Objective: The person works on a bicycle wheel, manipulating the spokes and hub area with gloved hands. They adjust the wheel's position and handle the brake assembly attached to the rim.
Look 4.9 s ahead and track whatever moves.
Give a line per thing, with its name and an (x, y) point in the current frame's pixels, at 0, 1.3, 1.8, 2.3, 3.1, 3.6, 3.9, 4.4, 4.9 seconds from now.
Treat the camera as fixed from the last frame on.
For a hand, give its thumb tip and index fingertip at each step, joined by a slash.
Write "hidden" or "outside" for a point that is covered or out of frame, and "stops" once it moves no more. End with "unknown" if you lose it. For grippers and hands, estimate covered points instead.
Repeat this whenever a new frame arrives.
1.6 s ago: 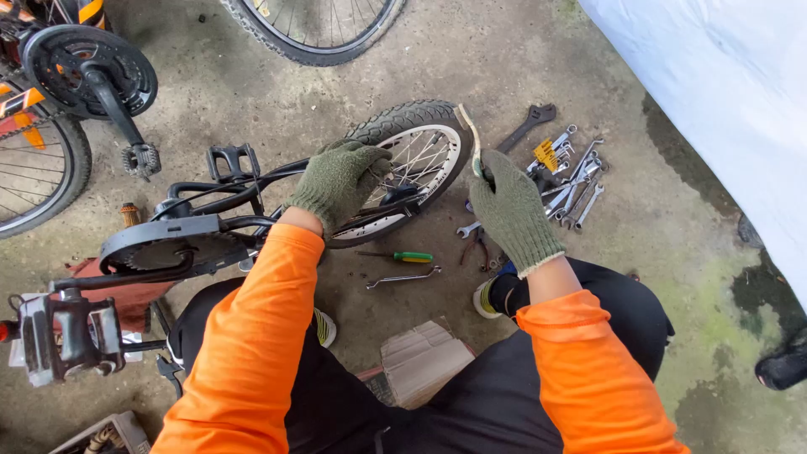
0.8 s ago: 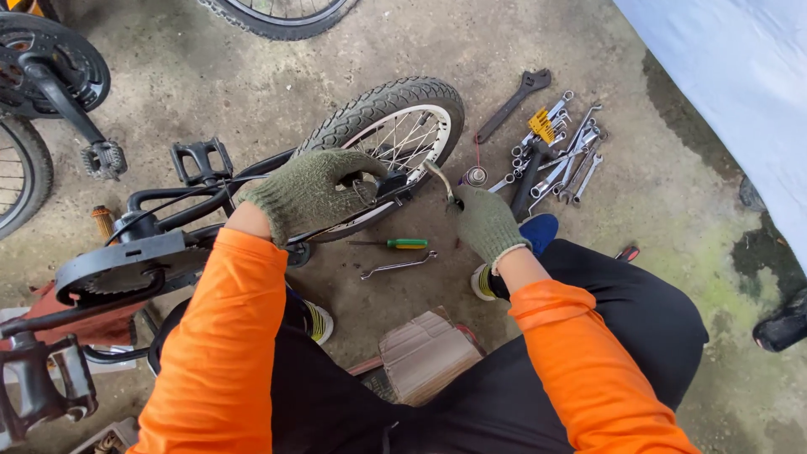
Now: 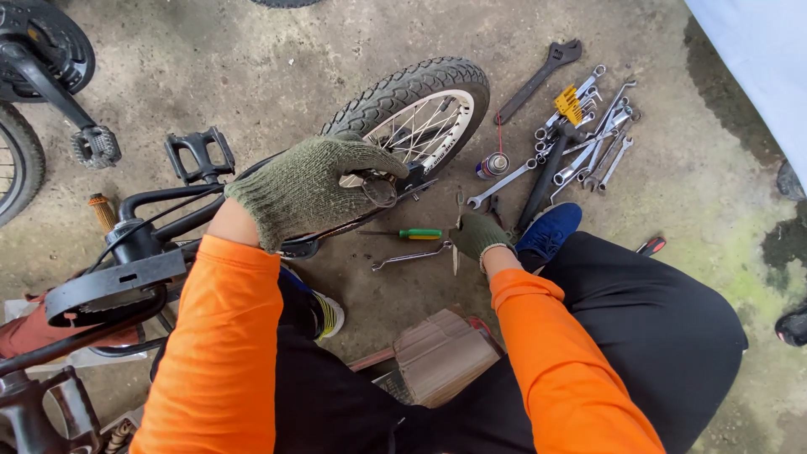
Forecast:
old toothbrush: (455, 253) (437, 226) stops
small metal brake bracket with bolt: (380, 192) (385, 168) (379, 157) (373, 152) (377, 150) (380, 138) (384, 150) (384, 142) (390, 133)
left hand: (388, 198)/(410, 168) (384, 173)/(396, 147) (381, 154)/(377, 137) (385, 170)/(401, 140) (359, 123)/(378, 99) (366, 104)/(385, 96) (383, 112)/(395, 97) (390, 118)/(381, 41) (382, 147)/(378, 74)
right hand: (455, 233)/(465, 235) (420, 193)/(419, 156) (383, 159)/(388, 133) (388, 165)/(389, 145) (395, 152)/(392, 127) (384, 149)/(396, 119) (392, 157)/(391, 139) (395, 139)/(395, 111) (403, 123)/(401, 109)

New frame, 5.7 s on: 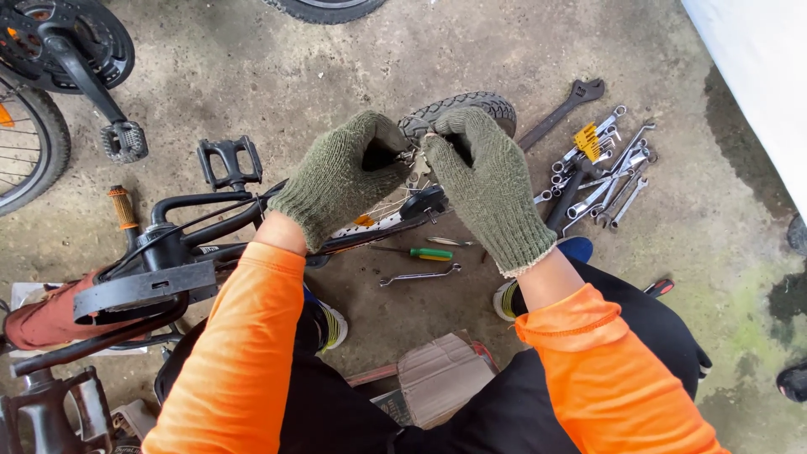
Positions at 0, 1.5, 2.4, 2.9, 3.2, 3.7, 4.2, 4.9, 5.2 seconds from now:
small bicycle wheel with white rim: (416, 172) (416, 172) (416, 172) (430, 174) (424, 174) (419, 168) (430, 163) stops
small metal brake bracket with bolt: (415, 156) (423, 158) (421, 133) (427, 145) (424, 148) (425, 149) (432, 155) (421, 144) (419, 144)
left hand: (419, 145)/(395, 138) (429, 167)/(423, 139) (416, 140)/(413, 125) (425, 154)/(420, 136) (430, 157)/(423, 136) (421, 150)/(425, 131) (428, 150)/(433, 133) (401, 163)/(420, 118) (396, 177)/(408, 124)
right hand: (421, 140)/(439, 127) (440, 139)/(442, 130) (459, 199)/(431, 211) (445, 187)/(438, 185) (432, 188)/(443, 185) (426, 195)/(441, 177) (441, 196)/(451, 177) (438, 182)/(444, 156) (438, 184)/(437, 156)

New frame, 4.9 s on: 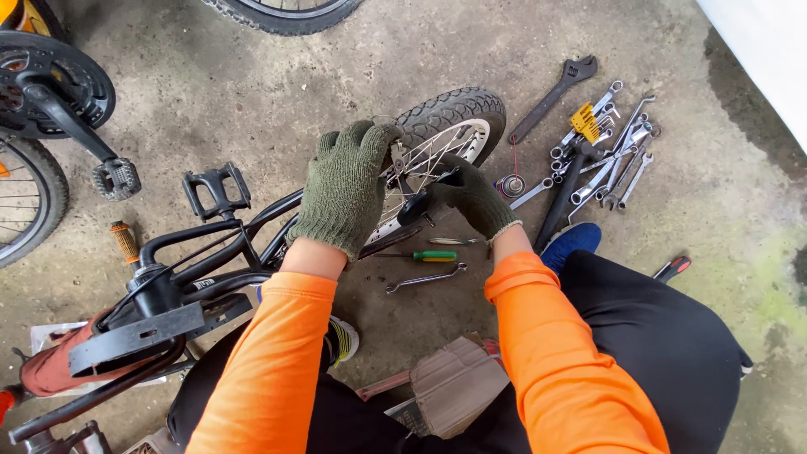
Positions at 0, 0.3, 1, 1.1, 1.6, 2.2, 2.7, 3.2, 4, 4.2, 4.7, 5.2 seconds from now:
small bicycle wheel with white rim: (409, 174) (409, 178) (436, 146) (442, 136) (499, 155) (668, 399) (432, 307) (383, 227) (421, 195) (418, 208) (426, 219) (429, 218)
small metal brake bracket with bolt: (398, 158) (397, 157) (377, 152) (374, 147) (341, 132) (276, 119) (148, 114) (199, 130) (395, 157) (399, 159) (407, 165) (412, 168)
thin wire spring: hidden hidden (342, 114) (337, 112) (282, 104) (230, 87) (100, 78) (148, 87) (387, 132) (381, 133) (389, 147) (396, 148)
left hand: (381, 178)/(393, 132) (379, 192)/(383, 138) (379, 199)/(372, 120) (374, 194)/(361, 115) (327, 152)/(328, 108) (283, 138)/(289, 87) (186, 131)/(153, 50) (208, 151)/(203, 71) (377, 184)/(386, 143) (375, 178)/(383, 143) (379, 180)/(390, 160) (386, 179)/(397, 168)
right hand: (424, 188)/(428, 161) (423, 193)/(420, 163) (453, 175)/(459, 147) (457, 173)/(469, 140) (514, 141)/(537, 99) (657, 237)/(688, 182) (496, 182)/(508, 126) (472, 147)/(469, 117) (436, 108)/(456, 89) (434, 115)/(424, 117) (436, 157)/(443, 122) (423, 158)/(437, 133)

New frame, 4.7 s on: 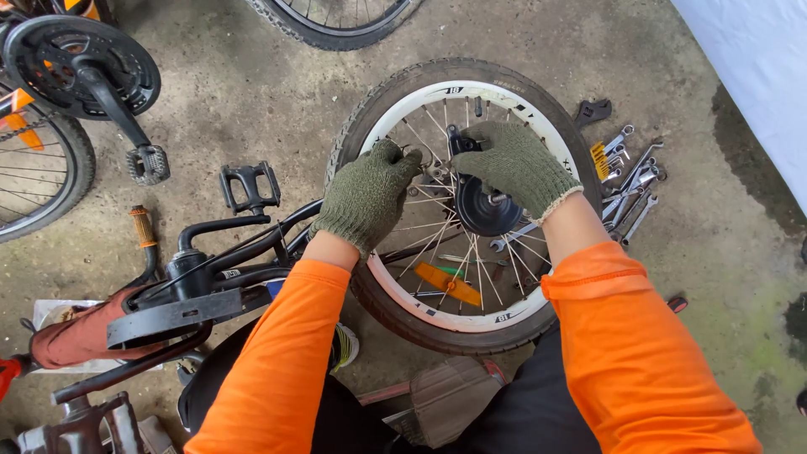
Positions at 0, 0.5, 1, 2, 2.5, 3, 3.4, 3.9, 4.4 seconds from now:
left hand: (403, 180)/(416, 163) (411, 180)/(422, 170) (408, 177)/(408, 167) (423, 188)/(422, 178) (427, 187)/(429, 176) (426, 184)/(427, 176) (425, 187)/(423, 182) (427, 190)/(427, 174) (430, 189)/(423, 173)
right hand: (459, 165)/(467, 135) (446, 165)/(458, 146) (438, 175)/(451, 144) (441, 172)/(467, 116) (435, 196)/(443, 155) (435, 188)/(445, 135) (441, 179)/(448, 140) (450, 163)/(457, 126) (442, 163)/(451, 159)

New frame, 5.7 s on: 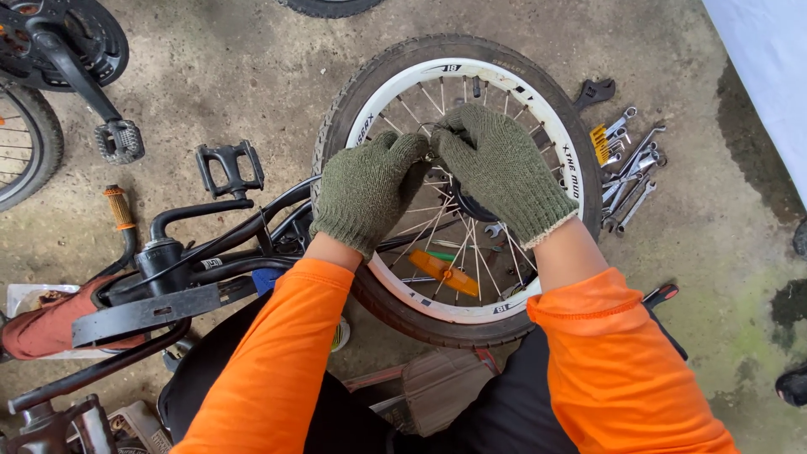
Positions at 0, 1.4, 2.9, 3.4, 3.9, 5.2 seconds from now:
small bicycle wheel with white rim: (456, 189) (455, 186) (446, 188) (425, 181) stops
small metal brake bracket with bolt: (429, 154) (427, 152) (406, 137) (424, 150) stops
thin wire spring: (427, 129) (428, 121) (441, 96) (434, 104) (444, 101) (435, 96)
left hand: (424, 166)/(419, 150) (441, 168)/(429, 141) (414, 158)/(398, 120) (405, 184)/(422, 124) (420, 167)/(410, 143) (421, 161)/(421, 133)
right hand: (442, 137)/(442, 132) (449, 108)/(437, 129) (454, 102)/(437, 90) (453, 110)/(429, 101) (462, 99)/(444, 91) (459, 97)/(445, 93)

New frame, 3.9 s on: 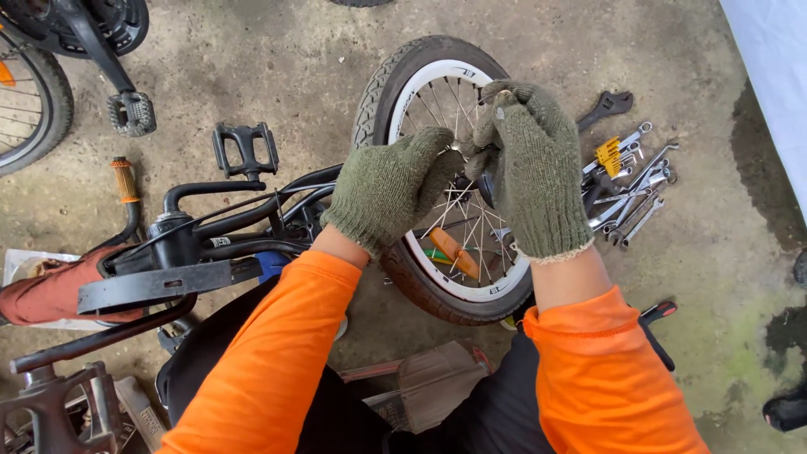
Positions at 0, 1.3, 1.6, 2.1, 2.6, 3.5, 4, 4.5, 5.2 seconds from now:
small metal brake bracket with bolt: (454, 149) (460, 148) (463, 152) (467, 154) (469, 164) stops
thin wire spring: (485, 101) (476, 96) (476, 97) (498, 95) (505, 95) (497, 109) (468, 122) hidden hidden
left hand: (450, 166)/(443, 140) (452, 160)/(456, 132) (460, 171)/(455, 139) (460, 167)/(452, 141) (461, 165)/(449, 147) (454, 177)/(454, 155) (461, 178)/(460, 163) (461, 180)/(460, 158) (462, 187)/(462, 161)
right hand: (504, 101)/(486, 91) (501, 99)/(486, 93) (496, 102)/(479, 96) (523, 100)/(510, 84) (519, 95)/(506, 84) (512, 110)/(508, 107) (478, 129)/(475, 106) (504, 98)/(481, 128) (587, 72)/(547, 134)

